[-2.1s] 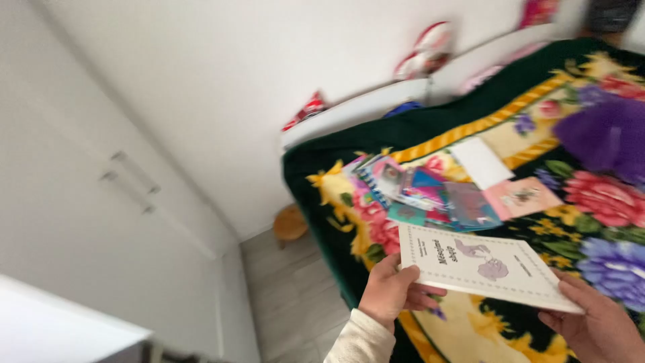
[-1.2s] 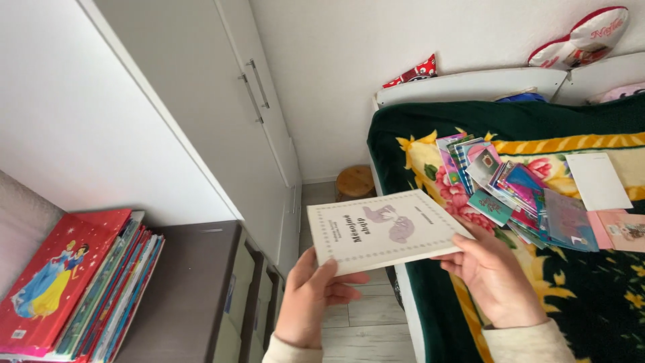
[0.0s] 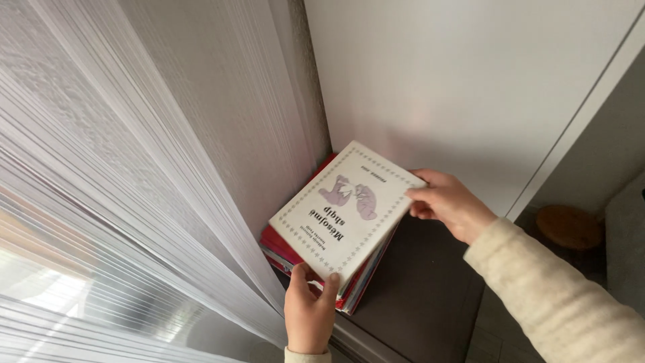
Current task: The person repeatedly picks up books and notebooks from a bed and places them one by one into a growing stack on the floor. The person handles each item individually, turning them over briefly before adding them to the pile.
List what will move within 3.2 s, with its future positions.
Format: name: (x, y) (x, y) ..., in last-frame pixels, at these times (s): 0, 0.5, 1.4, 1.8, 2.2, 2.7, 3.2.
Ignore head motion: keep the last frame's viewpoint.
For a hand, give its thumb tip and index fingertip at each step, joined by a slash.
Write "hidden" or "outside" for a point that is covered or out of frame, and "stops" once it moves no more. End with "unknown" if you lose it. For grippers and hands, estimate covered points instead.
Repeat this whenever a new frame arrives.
white 'Mësojmë shqip' book: (345, 210) (325, 219) (333, 231) (337, 226) stops
left hand: (335, 276)/(321, 272) (325, 278)/(308, 284) (330, 284)/(312, 296) (347, 276)/(331, 258) (353, 280)/(356, 262) (356, 278)/(345, 264) (515, 311)/(503, 281)
right hand: (406, 195)/(396, 183) (377, 197)/(369, 189) (383, 205)/(382, 194) (374, 213)/(370, 196) (364, 231)/(361, 217) (418, 225)/(409, 222) outside

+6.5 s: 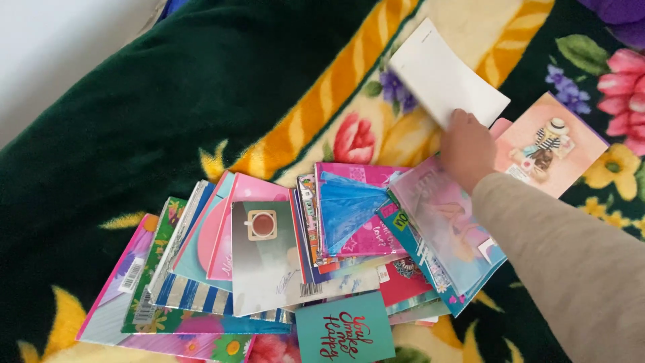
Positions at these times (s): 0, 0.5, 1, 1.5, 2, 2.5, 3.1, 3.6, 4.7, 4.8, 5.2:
green 'LEXIMI 1' book: (447, 79) (472, 86) (495, 355) outside hidden hidden hidden hidden hidden hidden hidden
right hand: (446, 136)/(458, 121) (495, 135)/(487, 126) (505, 355)/(502, 318) outside outside unknown

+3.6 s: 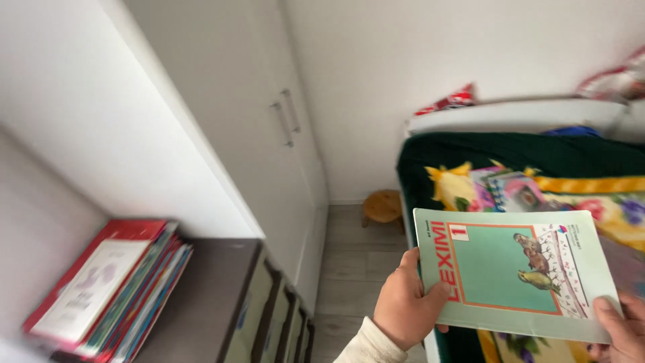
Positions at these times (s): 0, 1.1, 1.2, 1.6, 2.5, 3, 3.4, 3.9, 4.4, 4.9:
green 'LEXIMI 1' book: (514, 272) (72, 265) (44, 268) (16, 275) (73, 283) (75, 287) (83, 281) (84, 286) stops
left hand: (443, 286)/(437, 262) (16, 334)/(18, 315) outside outside (67, 330)/(57, 333) (76, 323)/(66, 322) (120, 319)/(111, 298) (122, 324)/(121, 303) (157, 316)/(142, 296) (237, 305)/(232, 280)
right hand: (597, 297)/(587, 296) (186, 229)/(183, 209) (149, 225)/(147, 207) (81, 233)/(82, 218) (130, 237)/(131, 228) (145, 244)/(142, 234) (114, 266)/(111, 257) (119, 273)/(119, 267) (153, 266)/(153, 262) (263, 269)/(261, 262)

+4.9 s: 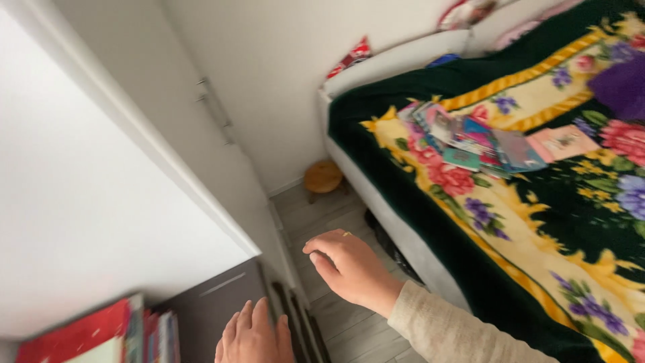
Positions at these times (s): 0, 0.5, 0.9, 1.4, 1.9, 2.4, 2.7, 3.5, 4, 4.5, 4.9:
blue notebook with yellow flowers: (517, 149) (517, 149) (517, 149) (517, 149) (517, 149) (517, 149) (517, 149) (517, 154) (508, 157) (520, 161) (523, 180)
left hand: (284, 320)/(261, 301) (376, 290)/(359, 267) (435, 269)/(421, 247) (503, 230)/(483, 215) (485, 202)/(474, 192) (485, 194)/(480, 189) (475, 206)/(472, 201) (469, 252)/(469, 237) (475, 205)/(475, 209) (476, 184)/(492, 196) (473, 173)/(473, 175)
right hand: (315, 256)/(306, 253) (442, 220)/(429, 216) (518, 204)/(502, 202) (583, 193)/(566, 191) (550, 174)/(539, 174) (533, 180)/(527, 182) (525, 172)/(527, 172) (518, 180)/(518, 181) (510, 181)/(508, 184) (539, 171)/(527, 174) (561, 185)/(545, 191)

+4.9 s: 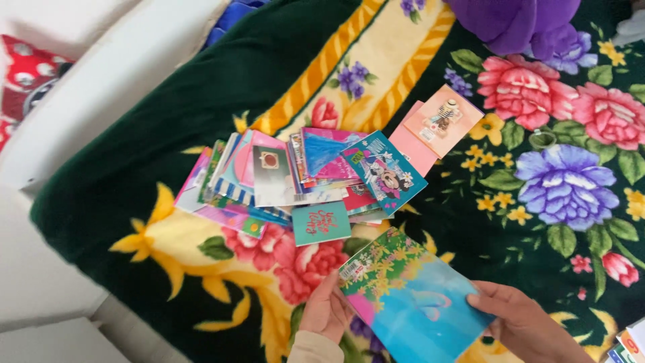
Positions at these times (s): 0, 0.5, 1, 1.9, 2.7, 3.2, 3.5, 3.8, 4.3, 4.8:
blue notebook with yellow flowers: (415, 300) (429, 346) outside outside outside hidden hidden hidden hidden hidden
left hand: (339, 272)/(342, 275) (346, 339)/(350, 339) outside outside unknown
right hand: (469, 290)/(447, 286) (493, 331)/(470, 328) outside outside outside unknown

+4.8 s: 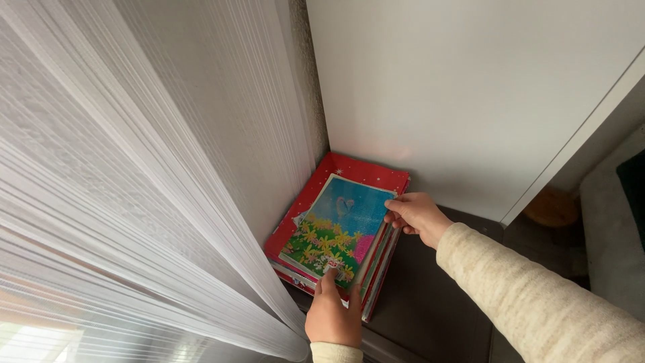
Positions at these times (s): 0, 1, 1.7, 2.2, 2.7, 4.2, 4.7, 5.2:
left hand: (357, 286)/(335, 270) (358, 286)/(349, 277) (357, 281)/(347, 266) (363, 283)/(354, 267) (490, 292)/(488, 275) outside outside outside
right hand: (386, 204)/(387, 210) (380, 212)/(382, 202) (360, 238)/(362, 218) (459, 251)/(457, 239) outside outside outside outside

